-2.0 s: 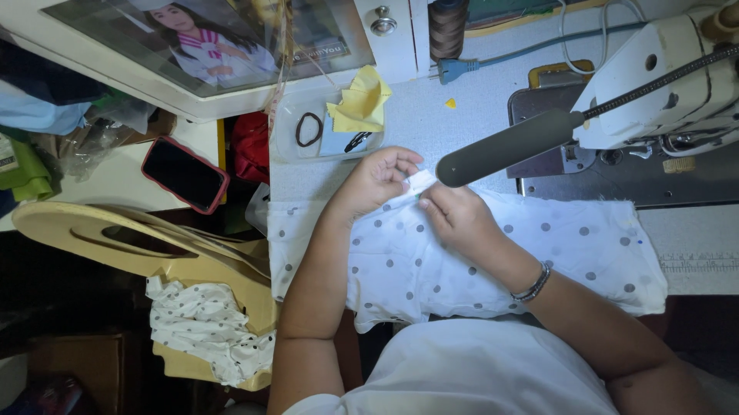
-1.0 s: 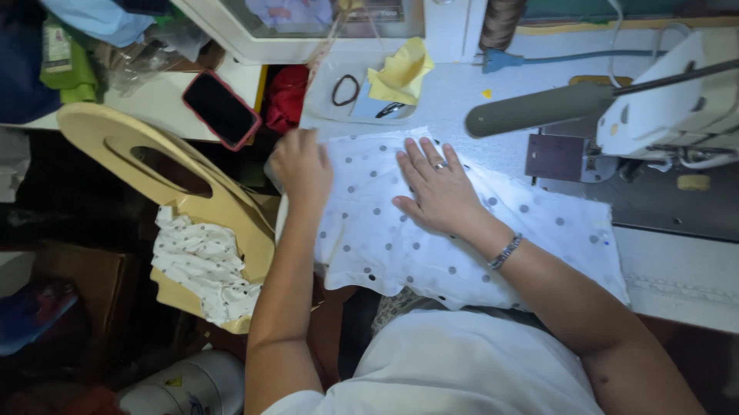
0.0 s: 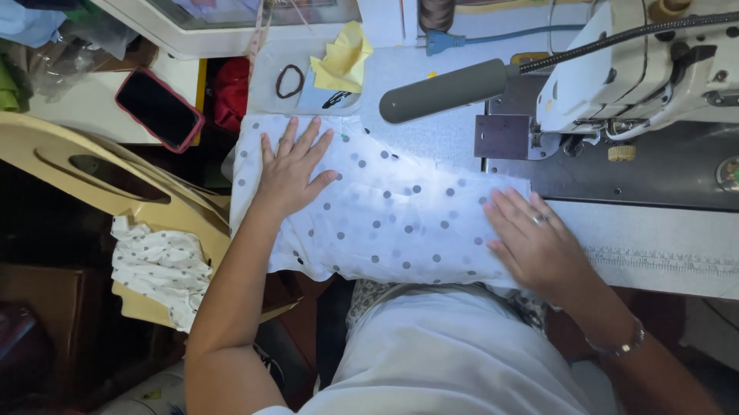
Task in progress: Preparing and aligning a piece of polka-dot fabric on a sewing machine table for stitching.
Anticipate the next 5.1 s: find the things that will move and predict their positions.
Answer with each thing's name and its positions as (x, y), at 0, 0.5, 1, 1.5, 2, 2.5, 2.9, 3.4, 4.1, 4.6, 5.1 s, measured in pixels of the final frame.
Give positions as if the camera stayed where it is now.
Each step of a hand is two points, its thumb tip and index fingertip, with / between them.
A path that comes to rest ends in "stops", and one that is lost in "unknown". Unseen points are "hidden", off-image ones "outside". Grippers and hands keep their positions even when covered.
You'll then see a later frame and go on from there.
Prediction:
small yellow tailor's chalk: (432, 75) (432, 75) hidden hidden hidden hidden hidden (506, 199) (512, 206) (505, 202) (498, 198)
left hand: (338, 170)/(332, 134) (345, 173)/(332, 132) (370, 190)/(360, 145) (499, 277)/(503, 227) (523, 274)/(519, 219) (523, 272)/(517, 219) (519, 272)/(518, 227) (519, 273)/(523, 234) stops
right hand: (488, 242)/(485, 206) (528, 229)/(524, 201) (515, 233)/(522, 192) (522, 230)/(520, 193) (438, 109)/(436, 111) (443, 103)/(447, 108) (451, 128)/(451, 137) (505, 195)/(510, 196) (512, 203)/(510, 202) (499, 204)/(499, 203) (474, 197)/(477, 194)

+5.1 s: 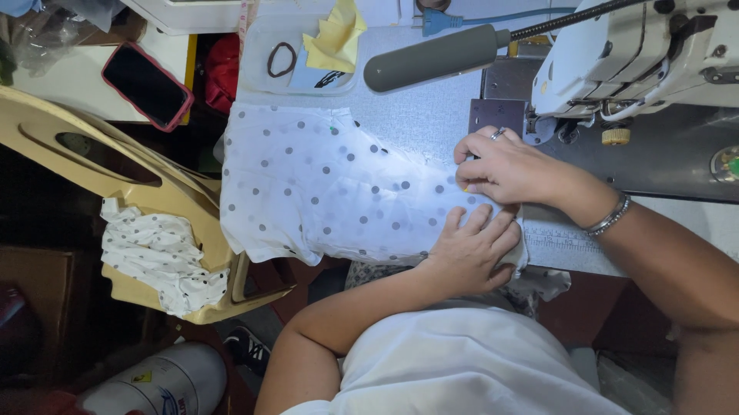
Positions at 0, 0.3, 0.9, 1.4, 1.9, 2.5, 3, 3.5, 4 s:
white polka-dot fabric piece: (365, 194) (365, 195) (365, 196) (364, 196) (364, 194) (366, 194) (363, 193) (357, 200) (336, 195)
small yellow tailor's chalk: (492, 190) (488, 188) hidden hidden (421, 177) hidden hidden hidden hidden
left hand: (510, 266)/(515, 228) (512, 267)/(517, 227) (511, 269)/(518, 227) (509, 269)/(517, 228) (508, 269)/(517, 230) (508, 270)/(519, 230) (514, 271)/(516, 229) (463, 260)/(454, 250) (314, 162)/(296, 126)
right hand: (468, 189)/(472, 186) (487, 186)/(488, 183) (473, 191)/(477, 190) (447, 187)/(452, 187) (426, 179)/(430, 179) (408, 168)/(413, 167) (427, 80)/(428, 89) (479, 226)/(466, 209) (426, 245)/(420, 203)

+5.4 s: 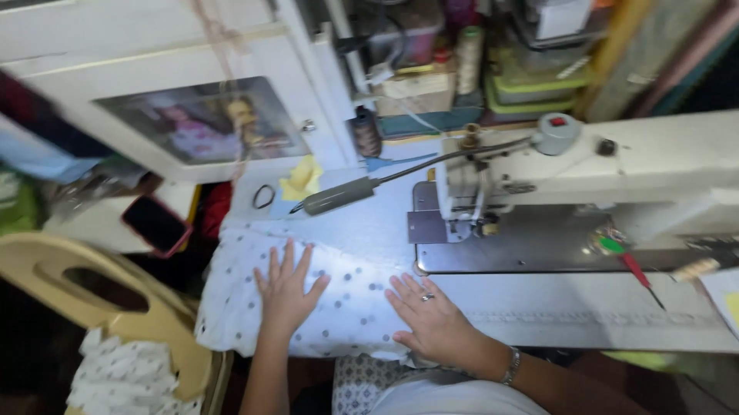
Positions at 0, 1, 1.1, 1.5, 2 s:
white polka-dot fabric piece: (318, 297) (308, 302) (310, 303) (291, 287) (298, 280)
left hand: (327, 276)/(310, 245) (328, 284)/(306, 249) (331, 287)/(309, 254) (380, 321)/(373, 288) (397, 313)/(397, 287)
right hand: (391, 336)/(386, 292) (392, 336)/(386, 293) (392, 337)/(390, 294) (485, 329)/(477, 307) outside

